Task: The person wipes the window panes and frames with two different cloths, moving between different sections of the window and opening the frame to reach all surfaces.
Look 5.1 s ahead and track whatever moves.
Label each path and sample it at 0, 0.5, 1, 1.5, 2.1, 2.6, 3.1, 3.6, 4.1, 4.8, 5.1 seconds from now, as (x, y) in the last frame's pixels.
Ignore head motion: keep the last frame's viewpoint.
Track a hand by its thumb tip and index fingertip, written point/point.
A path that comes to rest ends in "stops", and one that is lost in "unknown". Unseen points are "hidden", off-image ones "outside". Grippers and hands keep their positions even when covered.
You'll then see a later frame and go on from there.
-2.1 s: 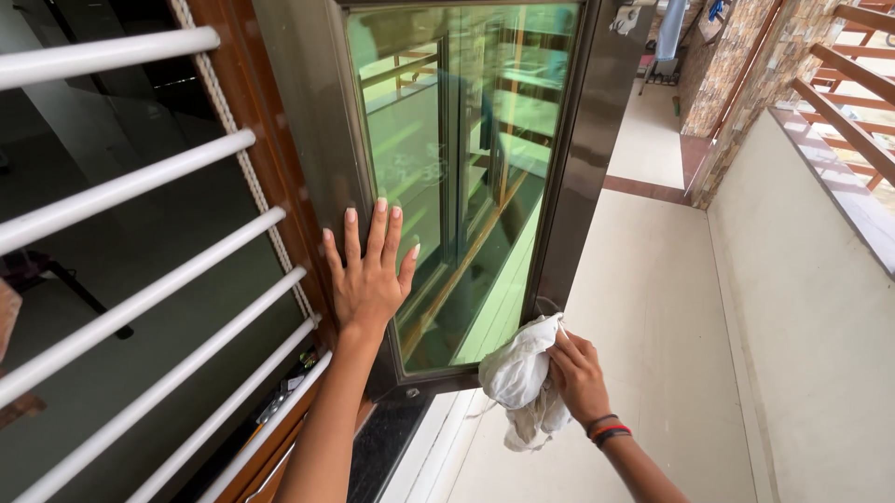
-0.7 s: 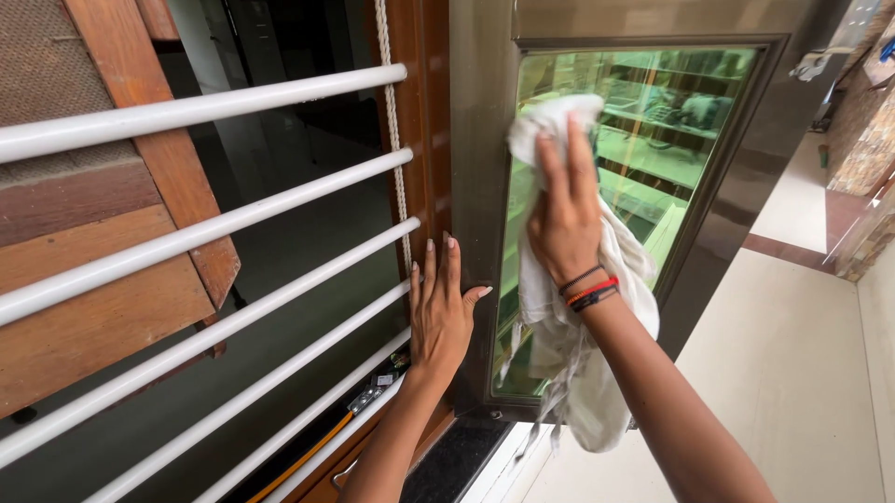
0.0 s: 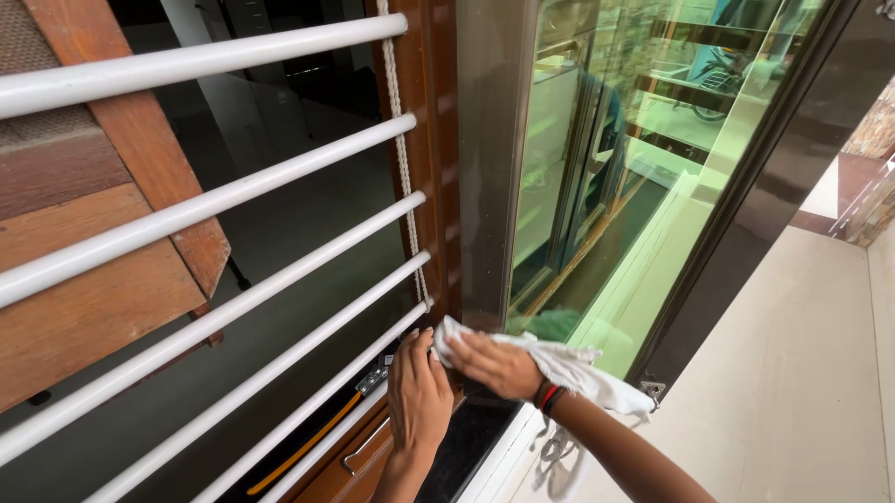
white cloth: (566, 377) (594, 337) (598, 387) (552, 408) (607, 421) (530, 425) (544, 420) (573, 405) (773, 193) (658, 166) (710, 76)
brown-framed green glass window shutter: (622, 175) (603, 168) (620, 179) (621, 203) (591, 234) (608, 235) (611, 218) (634, 173) (642, 94) outside outside
left hand: (432, 353)/(424, 329) (509, 298)/(497, 253) (518, 293)/(505, 250) (509, 311)/(491, 258) (507, 309)/(485, 259) (502, 303)/(487, 258) (501, 300)/(487, 254) (517, 296)/(505, 247) (542, 187)/(536, 118) (527, 119)/(513, 26) (519, 103)/(500, 15)
right hand: (479, 366)/(447, 352) (649, 241)/(657, 198) (647, 360)/(677, 339) (499, 372)/(487, 350) (625, 418)/(611, 380) (479, 423)/(464, 402) (498, 383)/(478, 358) (574, 359)/(554, 335) outside outside outside

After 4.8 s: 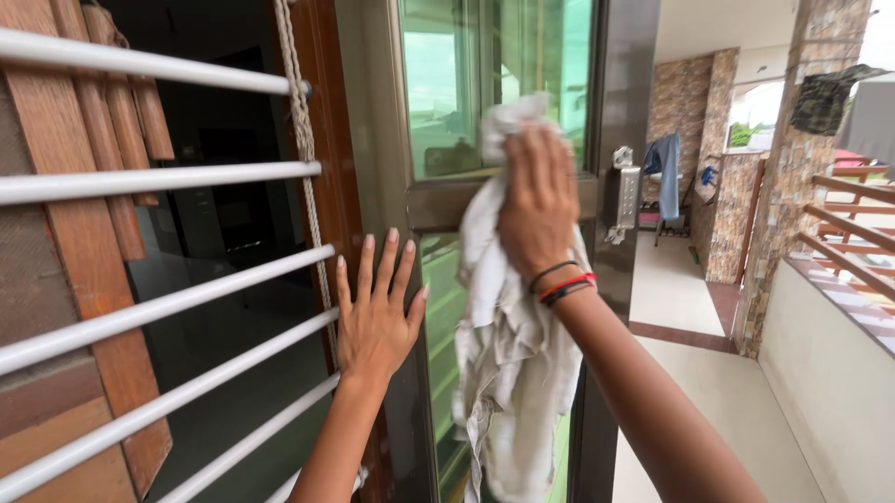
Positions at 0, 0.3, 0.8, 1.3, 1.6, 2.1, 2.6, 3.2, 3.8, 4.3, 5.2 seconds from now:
white cloth: (510, 314) (530, 263) (442, 273) (432, 203) (441, 148) (466, 204) (524, 167) (397, 420) outside outside hidden
brown-framed green glass window shutter: (496, 210) (484, 194) (502, 167) (487, 110) (508, 97) (491, 83) (484, 80) outside stops
left hand: (427, 291)/(411, 241) (420, 282)/(402, 236) (421, 294)/(409, 246) (370, 176)/(339, 126) (358, 173)/(329, 129) (383, 164)/(354, 115) (395, 151)/(361, 93) (326, 418)/(313, 398) outside outside (321, 418)/(309, 439)
right hand: (525, 187)/(514, 140) (544, 106)/(543, 52) (390, 167)/(387, 106) (363, 73)/(324, 40) outside (472, 118)/(429, 68) (538, 33)/outside (404, 364)/(368, 342) outside outside (492, 411)/(464, 409)

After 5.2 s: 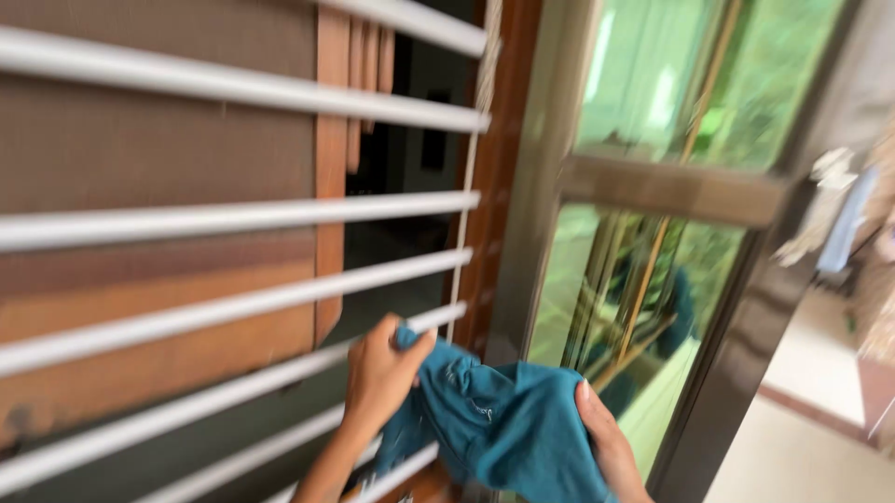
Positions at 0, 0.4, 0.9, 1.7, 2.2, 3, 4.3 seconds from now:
teal cloth: (496, 419) (521, 171) (533, 26) outside outside outside (526, 34)
left hand: (434, 334)/(417, 349) (480, 155)/(467, 177) (500, 14)/outside outside outside outside outside
right hand: (585, 386)/(554, 377) (528, 138)/(581, 75) outside outside outside outside outside

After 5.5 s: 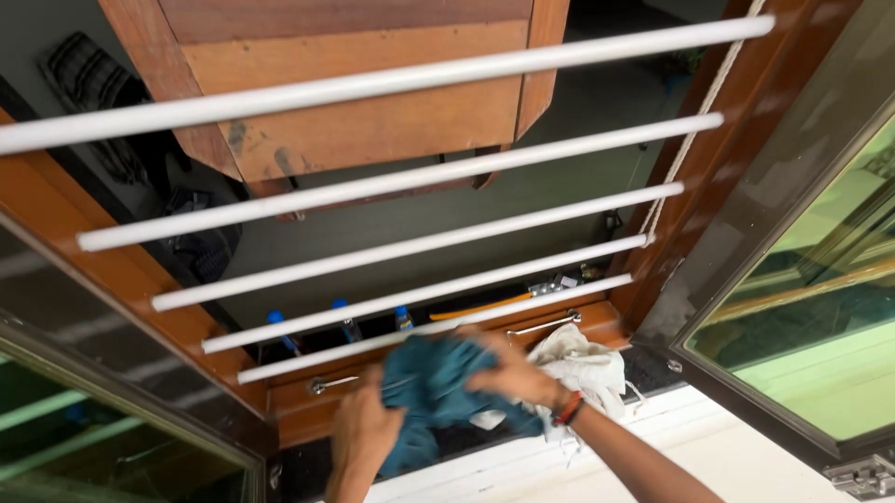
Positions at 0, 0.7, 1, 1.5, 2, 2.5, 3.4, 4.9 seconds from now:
white cloth: (580, 372) (568, 371) (619, 372) outside hidden hidden hidden hidden
teal cloth: (436, 394) (393, 400) (393, 400) hidden hidden hidden hidden hidden
brown-framed green glass window shutter: (811, 279) (811, 279) (811, 279) (811, 279) outside outside hidden hidden
left hand: (400, 411)/(377, 376) (529, 389)/(521, 347) (572, 362)/(563, 328) outside/(889, 164) outside outside outside unknown
right hand: (469, 385)/(454, 346) (592, 385)/(596, 352) (643, 362)/(656, 346) outside unknown

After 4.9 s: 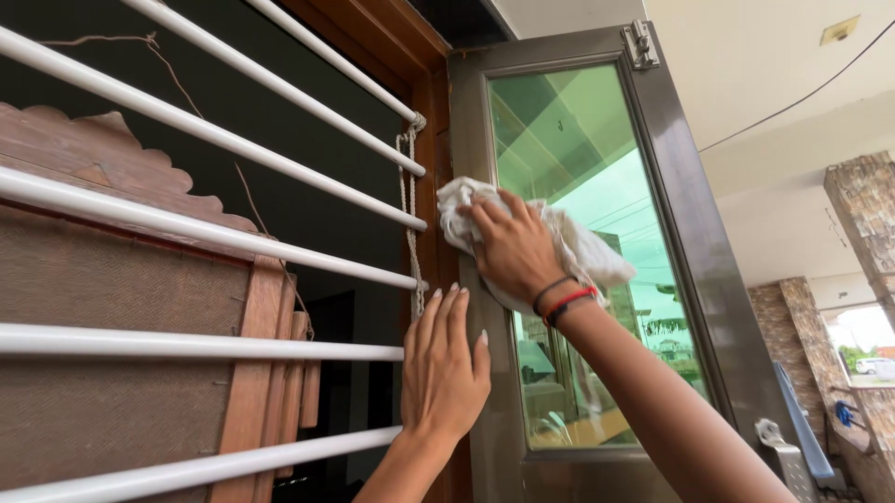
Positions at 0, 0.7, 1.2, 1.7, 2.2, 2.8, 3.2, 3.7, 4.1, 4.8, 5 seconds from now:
white cloth: (531, 240) (571, 113) (647, 114) (575, 140) (610, 343) (612, 275) (574, 176) (651, 144) (672, 200) (683, 248) (682, 177)
brown-framed green glass window shutter: (594, 300) (580, 240) (561, 239) (584, 264) (592, 309) (596, 304) (580, 289) (581, 270) (578, 281) (573, 278) (575, 274)
left hand: (481, 337)/(459, 291) (501, 262)/(461, 216) (504, 263)/(457, 215) (500, 266)/(442, 218) (489, 304)/(440, 288) (515, 282)/(470, 250) (498, 239)/(463, 207) (504, 238)/(472, 203) (505, 242)/(472, 204) (506, 260)/(462, 224) (510, 265)/(465, 225)
right hand: (475, 240)/(463, 209) (505, 85)/(505, 61) (580, 83)/(582, 63) (499, 139)/(496, 112) (539, 333)/(531, 270) (533, 257)/(517, 225) (494, 171)/(494, 141) (610, 113)/(614, 85) (647, 169)/(651, 139) (669, 208)/(674, 172) (669, 142)/(678, 114)

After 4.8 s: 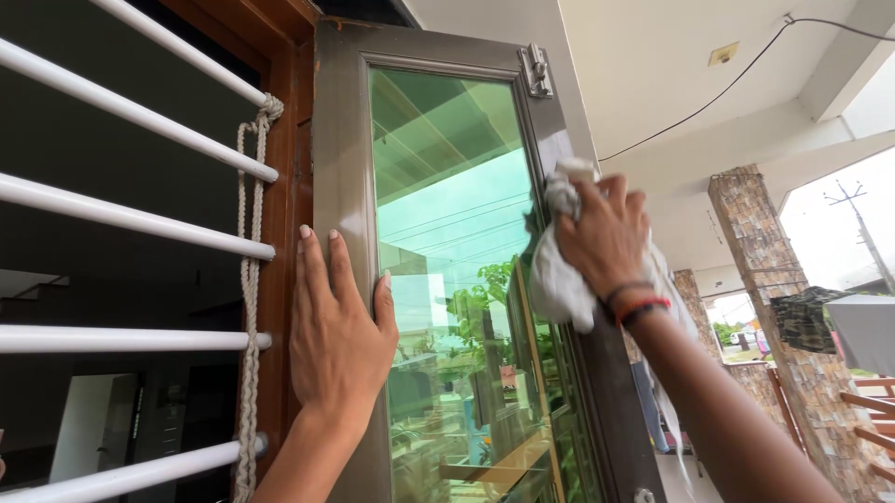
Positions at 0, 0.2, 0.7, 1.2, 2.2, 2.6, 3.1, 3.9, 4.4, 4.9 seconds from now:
white cloth: (580, 258) (582, 184) (439, 239) (533, 280) (599, 469) outside outside outside hidden hidden
brown-framed green glass window shutter: (468, 293) (470, 288) (465, 301) (485, 317) (483, 491) outside outside outside hidden hidden
left hand: (384, 278)/(329, 233) (388, 284)/(334, 235) (342, 261)/(296, 223) (389, 417)/(310, 344) outside outside outside unknown
right hand: (567, 217)/(572, 179) (568, 147)/(577, 118) (375, 221)/(369, 180) (456, 251)/(452, 201) (544, 458)/(526, 395) outside outside outside unknown

